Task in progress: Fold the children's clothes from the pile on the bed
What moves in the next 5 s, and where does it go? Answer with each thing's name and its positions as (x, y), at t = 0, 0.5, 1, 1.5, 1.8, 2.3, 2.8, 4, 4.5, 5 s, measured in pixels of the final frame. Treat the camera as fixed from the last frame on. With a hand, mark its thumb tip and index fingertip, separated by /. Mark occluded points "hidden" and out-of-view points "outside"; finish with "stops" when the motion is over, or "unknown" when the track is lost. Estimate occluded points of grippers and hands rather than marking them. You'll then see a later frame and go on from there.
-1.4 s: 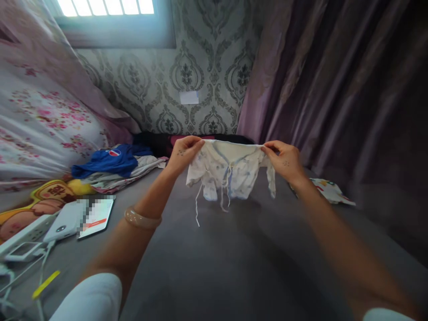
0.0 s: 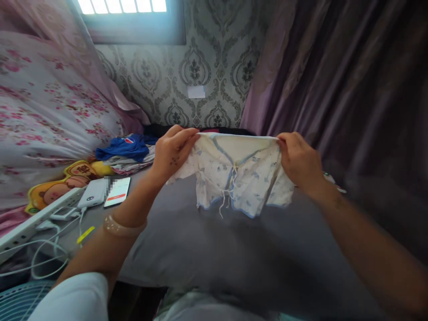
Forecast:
white baby shirt with blue trim: (234, 175) (222, 197) (224, 200) (223, 191) (223, 189) (221, 185) (222, 185) (221, 188) (223, 184) (223, 184)
left hand: (197, 137)/(201, 133) (202, 163)/(202, 165) (207, 170)/(207, 171) (208, 165)/(208, 166) (209, 165)/(209, 162) (237, 179)/(242, 179) (240, 181)/(243, 177) (247, 180)/(245, 174) (234, 188)/(237, 184) (222, 201)/(232, 198)
right hand: (278, 143)/(272, 140) (248, 166)/(245, 168) (242, 174)/(240, 176) (240, 169)/(238, 171) (244, 166)/(242, 167) (252, 198)/(249, 191) (263, 177)/(262, 178) (277, 184)/(273, 180) (272, 188)/(268, 186) (247, 205)/(247, 198)

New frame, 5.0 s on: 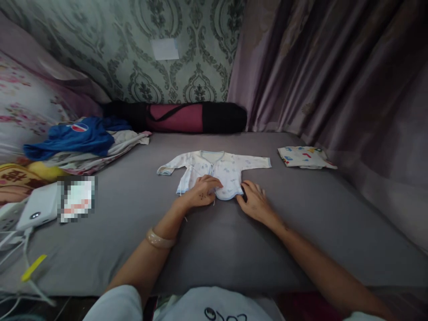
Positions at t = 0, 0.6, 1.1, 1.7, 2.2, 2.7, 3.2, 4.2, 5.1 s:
left hand: (212, 194)/(223, 189) (221, 191)/(223, 189) (211, 179)/(213, 178) (206, 187)/(205, 184) (205, 183)/(205, 185) (210, 181)/(212, 184) unknown
right hand: (240, 195)/(239, 187) (242, 195)/(238, 187) (244, 197)/(239, 196) (216, 174)/(215, 175) (213, 175)/(216, 176) (216, 167)/(220, 167) (218, 168)/(219, 169) (217, 163)/(213, 162) (218, 158)/(215, 158)

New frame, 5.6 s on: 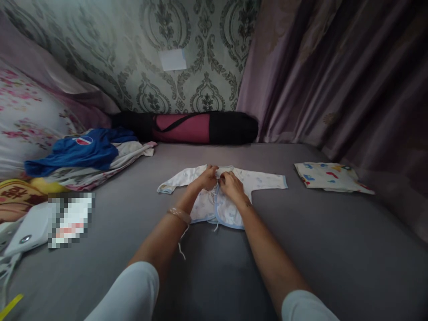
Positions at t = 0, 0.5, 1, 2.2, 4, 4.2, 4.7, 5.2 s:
left hand: (213, 179)/(220, 171) (181, 198)/(180, 203) (189, 211)/(183, 216) (187, 226)/(180, 222) (181, 223)/(190, 221) (199, 220)/(207, 216) (212, 218)/(214, 218) (216, 227)/(217, 231)
right hand: (220, 180)/(220, 179) (216, 185)/(219, 180) (211, 187)/(218, 177) (254, 230)/(254, 217) (252, 236)/(244, 238) (230, 222)/(227, 220) (223, 210)/(220, 209) (218, 212)/(213, 216)

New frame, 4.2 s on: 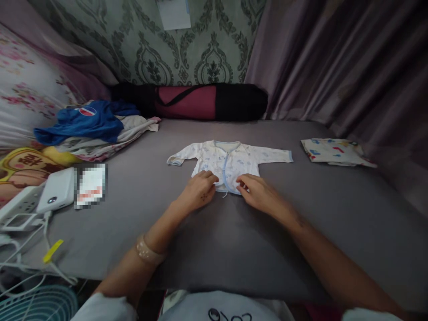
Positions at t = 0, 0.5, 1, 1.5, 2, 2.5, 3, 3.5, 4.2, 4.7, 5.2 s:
left hand: (210, 187)/(217, 184) (222, 186)/(223, 187) (226, 194)/(227, 198) (197, 174)/(193, 178) (197, 179)/(191, 185) (178, 162)/(173, 162) (168, 156)/(173, 150) (159, 151)/(159, 157) (163, 145)/(163, 143) (161, 151)/(163, 149) (202, 151)/(201, 146)
right hand: (240, 189)/(237, 187) (232, 180)/(229, 180) (228, 181)/(222, 185) (223, 179)/(225, 167) unknown

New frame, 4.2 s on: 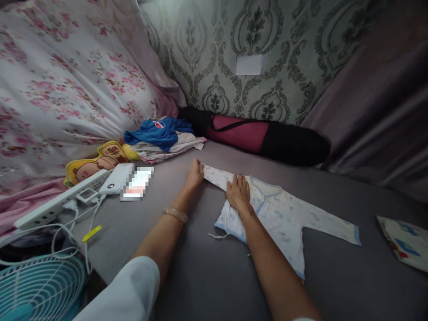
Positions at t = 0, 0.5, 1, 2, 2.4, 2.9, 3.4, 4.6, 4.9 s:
white baby shirt with blue trim: (262, 215) (262, 215) (261, 215) (258, 214) (256, 216) (255, 216) stops
left hand: (201, 166)/(202, 164) (198, 171)/(200, 169) (236, 185)/(236, 178) (222, 178)/(221, 171) (247, 191)/(251, 189) (248, 192)/(252, 186) (266, 203)/(259, 200) (272, 206)/(282, 202) (290, 213)/(287, 200)
right hand: (229, 183)/(236, 175) (229, 184)/(236, 176) (229, 187)/(234, 176) (247, 174)/(244, 173) (263, 190)/(261, 192) (263, 190)/(260, 189) (271, 221)/(271, 207) unknown

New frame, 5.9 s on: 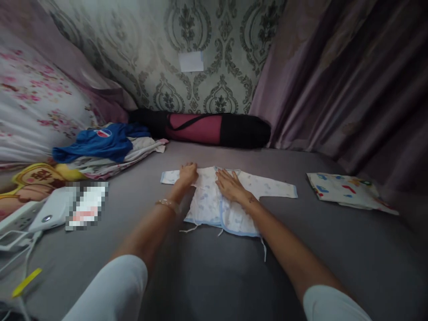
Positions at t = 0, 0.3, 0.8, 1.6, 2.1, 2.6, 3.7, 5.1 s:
left hand: (193, 172)/(197, 169) (171, 171)/(170, 170) (164, 172)/(162, 174) (213, 178)/(213, 169) (219, 183)/(217, 174) (207, 177)/(203, 169) unknown
right hand: (217, 181)/(216, 174) (202, 181)/(208, 171) unknown

